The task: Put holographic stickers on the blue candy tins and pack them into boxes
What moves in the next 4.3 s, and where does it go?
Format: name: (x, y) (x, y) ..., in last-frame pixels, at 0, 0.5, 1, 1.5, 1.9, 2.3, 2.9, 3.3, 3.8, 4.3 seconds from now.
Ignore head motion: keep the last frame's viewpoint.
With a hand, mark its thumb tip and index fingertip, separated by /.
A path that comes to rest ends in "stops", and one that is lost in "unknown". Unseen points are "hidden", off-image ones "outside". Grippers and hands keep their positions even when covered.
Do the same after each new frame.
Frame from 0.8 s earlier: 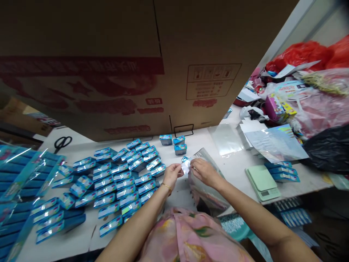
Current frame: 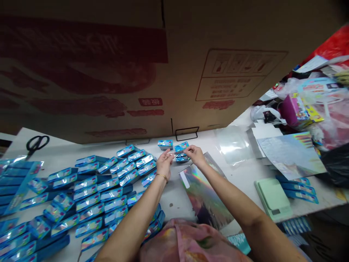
holographic sticker sheet: (206, 195) (206, 195) (206, 195) (206, 195) (206, 195) (206, 195) (205, 189) (240, 205) (219, 220) (210, 223)
holographic sticker: (179, 151) (177, 148) (179, 146) (180, 152) (180, 156) (184, 160) (220, 184) (281, 188) (220, 215) (222, 216)
left hand: (175, 155)/(170, 150) (173, 150)/(169, 147) (171, 150)/(171, 149) (172, 154)/(172, 150) (173, 157)/(171, 152) (169, 158)/(170, 155) (185, 179)/(181, 172) (239, 242)/(240, 245) outside outside
right hand: (183, 152)/(185, 153) (182, 145)/(182, 147) (182, 144)/(186, 145) (187, 150)/(189, 152) (187, 156)/(189, 157) (189, 160)/(191, 161) (228, 187)/(229, 188) (300, 207)/(295, 202) (223, 210)/(227, 213) (222, 212)/(224, 207)

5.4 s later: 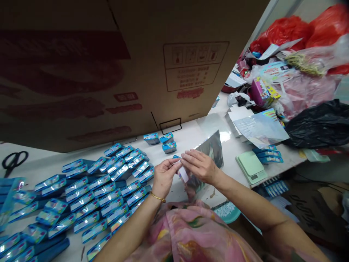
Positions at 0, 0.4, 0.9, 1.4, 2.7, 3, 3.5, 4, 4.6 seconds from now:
holographic sticker sheet: (205, 167) (191, 166) (188, 174) (188, 174) (190, 173) (186, 167) (184, 170) (184, 170) (189, 170)
holographic sticker: hidden (175, 151) (162, 140) (162, 139) (166, 137) stops
left hand: (182, 164)/(181, 160) (168, 151)/(168, 150) (158, 142)/(158, 141) (158, 141)/(154, 140) (170, 152)/(170, 153) (165, 154)/(164, 149) (158, 142)/(159, 146) (161, 147)/(160, 148) (174, 152)/(173, 150)
right hand: (188, 166)/(180, 162) (179, 147)/(177, 149) (167, 135)/(167, 137) (167, 134)/(166, 136) (179, 155)/(175, 154) (175, 145)/(173, 148) (168, 143)/(168, 146) (171, 144)/(171, 143) (180, 146)/(175, 146)

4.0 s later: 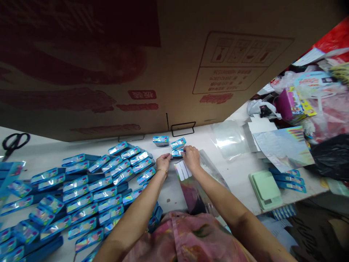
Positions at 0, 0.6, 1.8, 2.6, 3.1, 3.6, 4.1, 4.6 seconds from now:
holographic sticker sheet: (198, 189) (203, 189) (211, 201) (209, 206) (215, 204) (211, 198) (220, 200) (213, 192)
blue candy tin: (190, 171) (190, 171) (190, 171) (190, 171) (190, 171) (190, 171) (188, 171) (177, 183)
holographic sticker: hidden hidden hidden hidden hidden (210, 180) (214, 186) (178, 194)
left hand: (171, 154)/(170, 154) (186, 164)/(185, 160) (201, 175)/(202, 176) (202, 183)/(201, 182) (202, 182)/(202, 181) (197, 175)/(196, 175) (187, 177)/(189, 160) (171, 191)/(171, 179)
right hand: (184, 152)/(184, 151) (194, 157)/(189, 156) (211, 179)/(207, 177) (208, 186)/(204, 178) (206, 180)/(201, 178) (216, 187)/(212, 187) (218, 185)/(216, 187) (187, 190)/(188, 190)

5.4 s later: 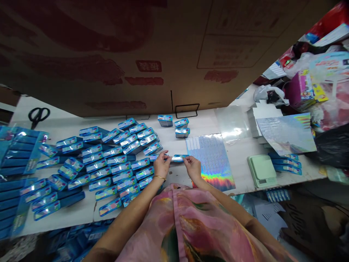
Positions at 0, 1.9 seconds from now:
left hand: (171, 157)/(168, 151) (191, 191)/(186, 184)
right hand: (184, 158)/(183, 160) (327, 162)/(335, 163)

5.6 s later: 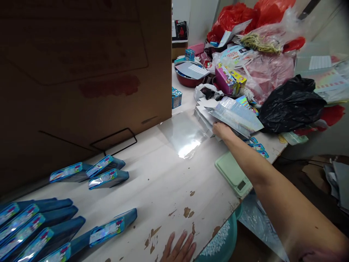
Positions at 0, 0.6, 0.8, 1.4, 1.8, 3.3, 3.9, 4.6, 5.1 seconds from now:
stack of flat box blanks: (207, 114) (213, 177) (198, 218) (191, 261) stops
left hand: outside/(197, 244) outside/(197, 256) outside outside outside outside outside outside outside
right hand: (216, 128)/(216, 127) (233, 200)/(233, 183) outside/(184, 247) unknown

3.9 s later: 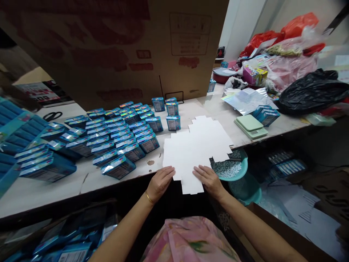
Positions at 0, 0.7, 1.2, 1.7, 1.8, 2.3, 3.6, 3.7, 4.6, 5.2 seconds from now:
white and blue box blank: (184, 157) (179, 148) (178, 140) (176, 139) (176, 139) (175, 134) (175, 135) (175, 135) (173, 162) (171, 185)
left hand: (170, 178)/(177, 173) (168, 165)/(173, 166) (176, 155)/(176, 160) (181, 153)/(180, 156) (182, 154)/(181, 156) (181, 151)/(180, 154) (181, 157)/(182, 156) (180, 158)/(181, 159) (161, 154)/(160, 150) (156, 176)/(161, 162)
right hand: (201, 177)/(192, 173) (199, 161)/(192, 162) (185, 152)/(184, 153) (185, 155)/(182, 152) (187, 165)/(181, 150) (190, 149)/(185, 145) (190, 153)/(184, 149) (190, 154)/(184, 152) (180, 191)/(181, 193) (178, 161)/(174, 163)

